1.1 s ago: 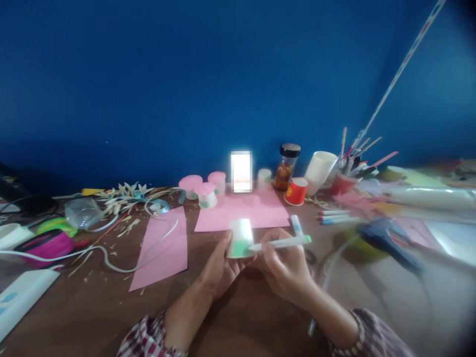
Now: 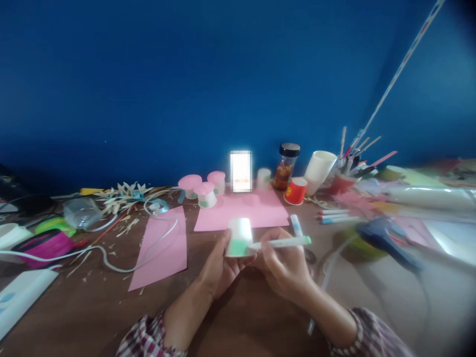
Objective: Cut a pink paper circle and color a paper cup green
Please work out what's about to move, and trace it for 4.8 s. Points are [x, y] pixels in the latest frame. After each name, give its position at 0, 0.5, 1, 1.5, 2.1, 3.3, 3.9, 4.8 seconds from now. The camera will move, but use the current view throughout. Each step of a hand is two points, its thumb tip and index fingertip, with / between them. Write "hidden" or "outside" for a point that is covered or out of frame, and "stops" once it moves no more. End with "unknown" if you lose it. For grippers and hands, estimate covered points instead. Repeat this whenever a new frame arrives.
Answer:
white paper cup with green coloring: [240, 238] [241, 238] [241, 239] [241, 239] [235, 232] [231, 232] [234, 234] [237, 235]
green marker with white barrel: [281, 243] [280, 244] [278, 245] [277, 245] [289, 232] [277, 245] [275, 243] [280, 219]
left hand: [232, 230]/[247, 233] [231, 230]/[246, 232] [233, 230]/[247, 233] [232, 230]/[248, 233] [225, 227]/[239, 227] [221, 228]/[232, 227] [222, 230]/[234, 225] [227, 226]/[240, 226]
right hand: [264, 244]/[264, 248] [262, 245]/[262, 250] [262, 248]/[262, 252] [261, 248]/[262, 253] [273, 227]/[272, 229] [262, 243]/[256, 235] [261, 242]/[256, 236] [262, 218]/[259, 223]

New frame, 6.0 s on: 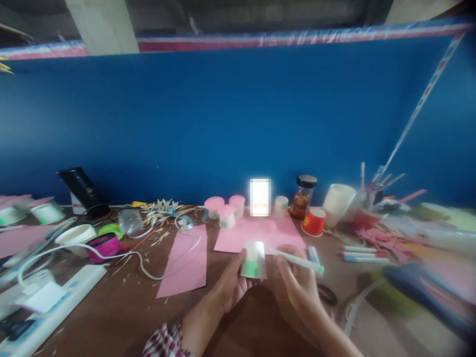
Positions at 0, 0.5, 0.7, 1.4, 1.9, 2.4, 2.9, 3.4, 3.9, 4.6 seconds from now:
right hand: [279, 254]/[278, 251] [277, 256]/[276, 253] [275, 257]/[275, 254] [276, 256]/[275, 256] [275, 256]/[275, 256] [275, 257]/[276, 256] [278, 256]/[276, 257] [274, 263]/[273, 266] stops

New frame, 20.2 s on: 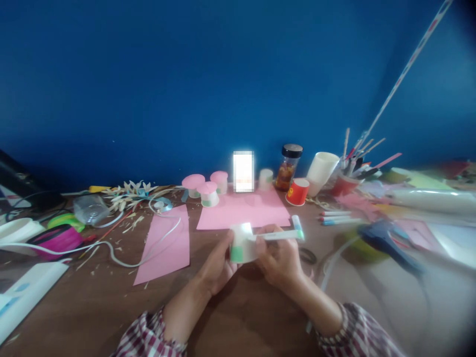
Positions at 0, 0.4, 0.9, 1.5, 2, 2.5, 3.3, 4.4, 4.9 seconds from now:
white paper cup with green coloring: [243, 243] [242, 243] [243, 242] [243, 242] [243, 242] [243, 242] [239, 235] [243, 233] [242, 231]
green marker with white barrel: [277, 236] [277, 236] [278, 239] [277, 237] [277, 234] [280, 232] [285, 230] stops

